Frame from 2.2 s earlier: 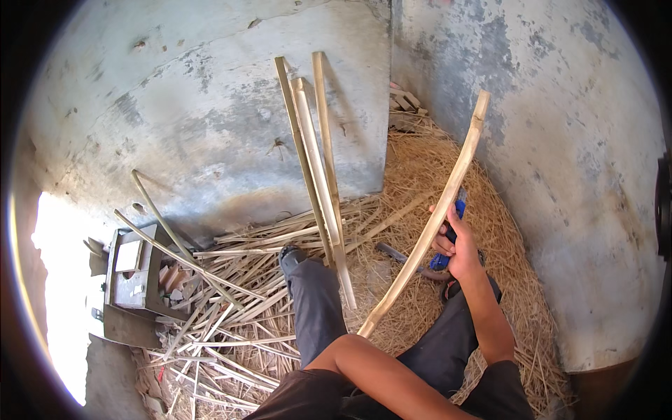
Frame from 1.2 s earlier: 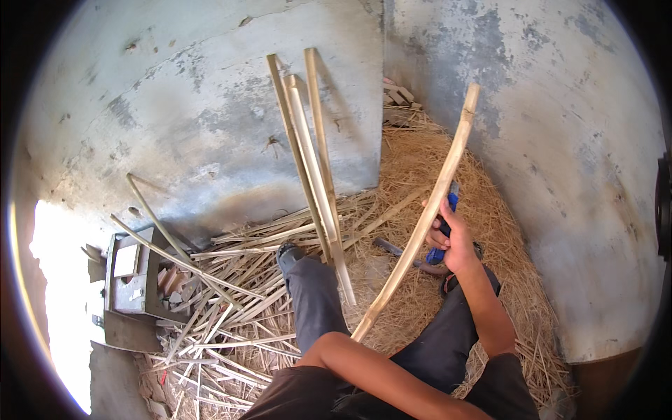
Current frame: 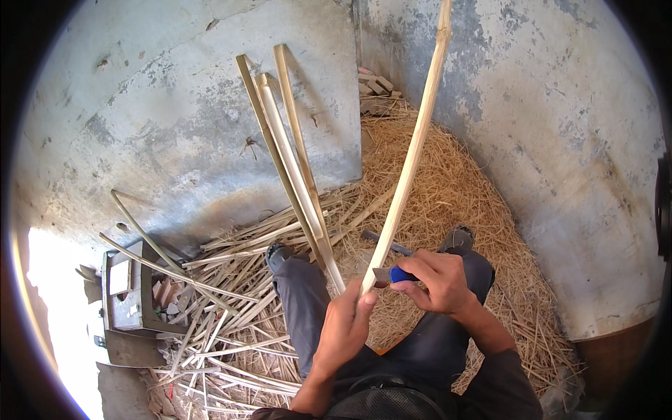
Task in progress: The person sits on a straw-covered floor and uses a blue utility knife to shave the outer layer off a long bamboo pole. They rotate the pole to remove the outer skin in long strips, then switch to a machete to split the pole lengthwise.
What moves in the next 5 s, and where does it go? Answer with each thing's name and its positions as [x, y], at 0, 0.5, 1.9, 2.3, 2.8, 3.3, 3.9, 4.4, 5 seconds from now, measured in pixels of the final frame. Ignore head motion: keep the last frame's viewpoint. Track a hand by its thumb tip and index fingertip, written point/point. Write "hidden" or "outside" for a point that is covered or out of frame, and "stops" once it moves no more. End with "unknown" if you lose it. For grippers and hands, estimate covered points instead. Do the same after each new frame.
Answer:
long split bamboo strip: [413, 163] [410, 170] [387, 205] [378, 232] [399, 187] [403, 185] [386, 210] [382, 238] [394, 184]
blue utility knife: [401, 275] [392, 278] [398, 242] [446, 201] [379, 292] [380, 288] [396, 247] [467, 167] [377, 291]
left hand: [374, 291]/[376, 281] [375, 288]/[364, 293] [347, 320]/[336, 329] [342, 333]/[331, 341] [362, 304]/[348, 312] [361, 305]/[347, 315] [347, 323]/[334, 333] [341, 340]/[329, 351] [360, 305]/[349, 307]
right hand: [390, 287]/[399, 267] [383, 288]/[394, 270] [392, 245]/[403, 233] [432, 206]/[438, 200] [371, 301]/[380, 285] [375, 297]/[385, 281] [388, 256]/[400, 241] [456, 168]/[456, 168] [369, 302]/[377, 284]

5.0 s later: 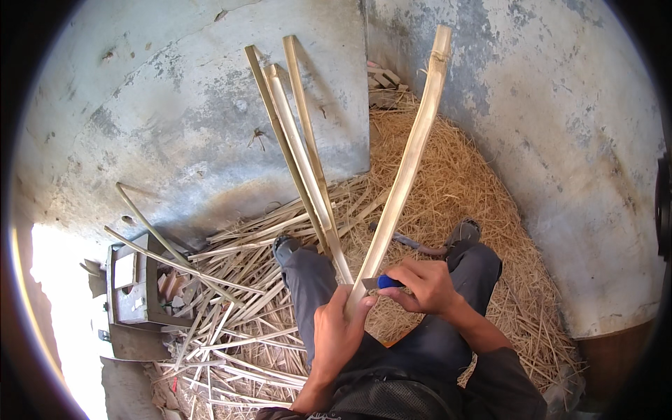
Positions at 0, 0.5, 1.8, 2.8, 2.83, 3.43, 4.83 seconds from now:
long split bamboo strip: [406, 174] [411, 169] [407, 236] [414, 179] [416, 185] [414, 182] [382, 217]
blue utility knife: [388, 281] [390, 285] [485, 146] [408, 258] [421, 244] [391, 291] [413, 199]
left hand: [371, 296]/[360, 298] [381, 295]/[375, 293] [361, 334]/[355, 333] [375, 293]/[370, 297] [375, 295]/[370, 300] [377, 296]/[369, 294] [348, 321]/[344, 332]
right hand: [380, 293]/[388, 274] [382, 296]/[388, 277] [473, 148]/[472, 149] [402, 264]/[412, 250] [410, 250]/[421, 238] [383, 299]/[391, 285] [405, 208]/[413, 195]

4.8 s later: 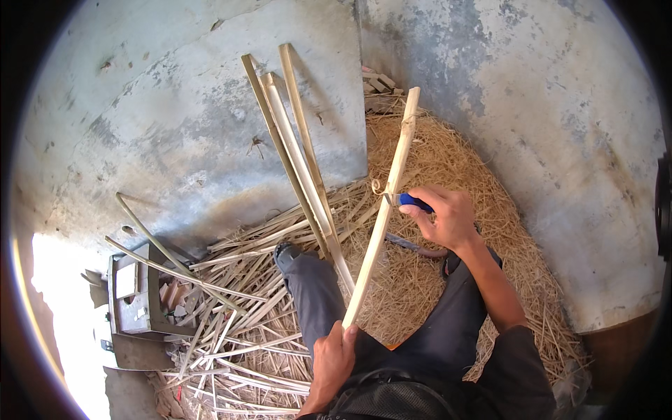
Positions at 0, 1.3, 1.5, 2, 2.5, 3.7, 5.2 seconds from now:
long split bamboo strip: [382, 220] [399, 181] [399, 180] [399, 198] [388, 210] [366, 218] [392, 174]
blue utility knife: [412, 202] [389, 280] [386, 284] [417, 228] [419, 194] [456, 193] [384, 280]
left hand: [351, 324]/[347, 335] [371, 298]/[354, 307] [370, 292]/[357, 303] [369, 303]/[355, 318] [362, 312]/[349, 328] [353, 320]/[343, 331] [370, 291]/[360, 292]
right hand: [404, 211]/[412, 197] [380, 289]/[389, 272] [378, 293]/[386, 276] [406, 237]/[417, 225] [411, 204]/[419, 191] [446, 199]/[449, 197] [385, 281]/[390, 264]

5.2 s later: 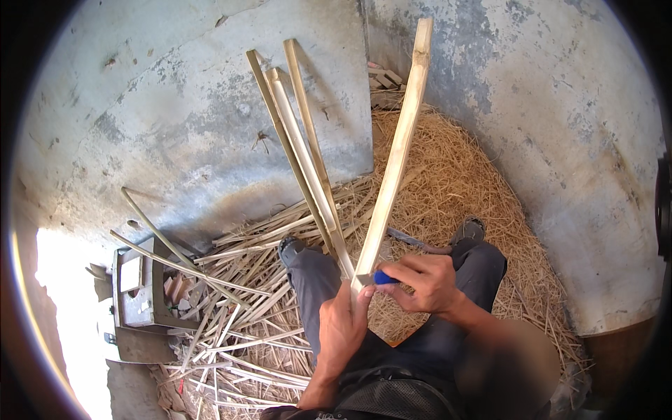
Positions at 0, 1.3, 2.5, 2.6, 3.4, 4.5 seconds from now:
long split bamboo strip: [394, 170] [412, 185] [405, 220] [403, 220] [407, 197] [400, 205]
blue utility knife: [385, 277] [417, 245] [451, 175] [447, 176] [401, 268] [400, 265]
left hand: [371, 288]/[362, 288] [381, 281]/[379, 294] [374, 310]/[364, 317] [372, 310]/[362, 317] [379, 285]/[365, 299] [373, 297]/[358, 308]
right hand: [386, 278]/[391, 261] [412, 254]/[409, 237] [442, 178]/[446, 169] [439, 182]/[443, 172] [392, 279]/[403, 261] [391, 274]/[402, 257]

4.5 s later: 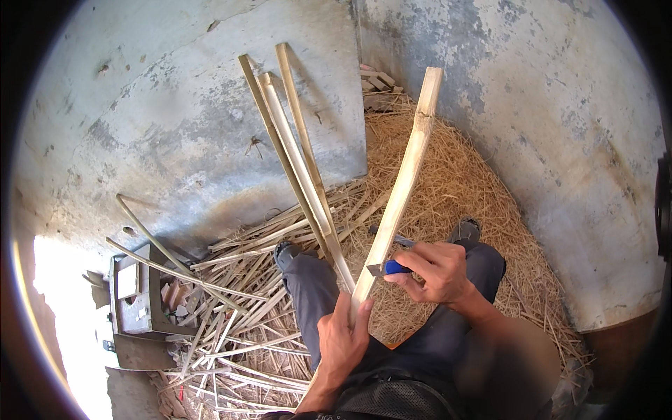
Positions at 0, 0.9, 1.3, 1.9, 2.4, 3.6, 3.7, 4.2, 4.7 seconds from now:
long split bamboo strip: [395, 208] [410, 251] [378, 223] [414, 212] [410, 197] [412, 216] [411, 216] [403, 215] [399, 232]
blue utility knife: [396, 268] [496, 156] [456, 200] [445, 214] [420, 253] [442, 217] [437, 224] [415, 238] [439, 197]
left hand: [369, 300]/[355, 311] [365, 343]/[351, 351] [357, 315]/[343, 325] [385, 291]/[374, 287] [390, 283]/[386, 275] [382, 288]/[381, 298] [381, 290]/[377, 296] [381, 287]/[370, 297] [372, 301]/[363, 312]
right hand: [387, 277]/[398, 260] [484, 143]/[486, 147] [450, 205]/[443, 195] [421, 222]/[416, 213] [408, 263]/[415, 247] [430, 225]/[439, 213] [424, 233]/[433, 219] [408, 247]/[419, 234] [429, 204]/[438, 194]

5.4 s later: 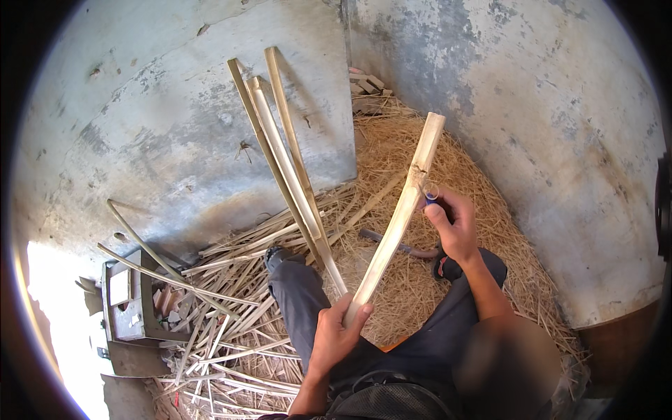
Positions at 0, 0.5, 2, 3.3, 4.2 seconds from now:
long split bamboo strip: [396, 229] [394, 222] [390, 231] [364, 243] [362, 241]
blue utility knife: [434, 202] [405, 246] [399, 258] [409, 196] [409, 188]
left hand: [370, 305]/[362, 313] [372, 298]/[359, 312] [367, 309]/[356, 316] [353, 307]/[352, 321] [333, 296]/[336, 325]
right hand: [425, 212]/[423, 211] [397, 257]/[407, 240] [389, 269]/[400, 253] [388, 208]/[396, 196] [395, 190]/[382, 193]

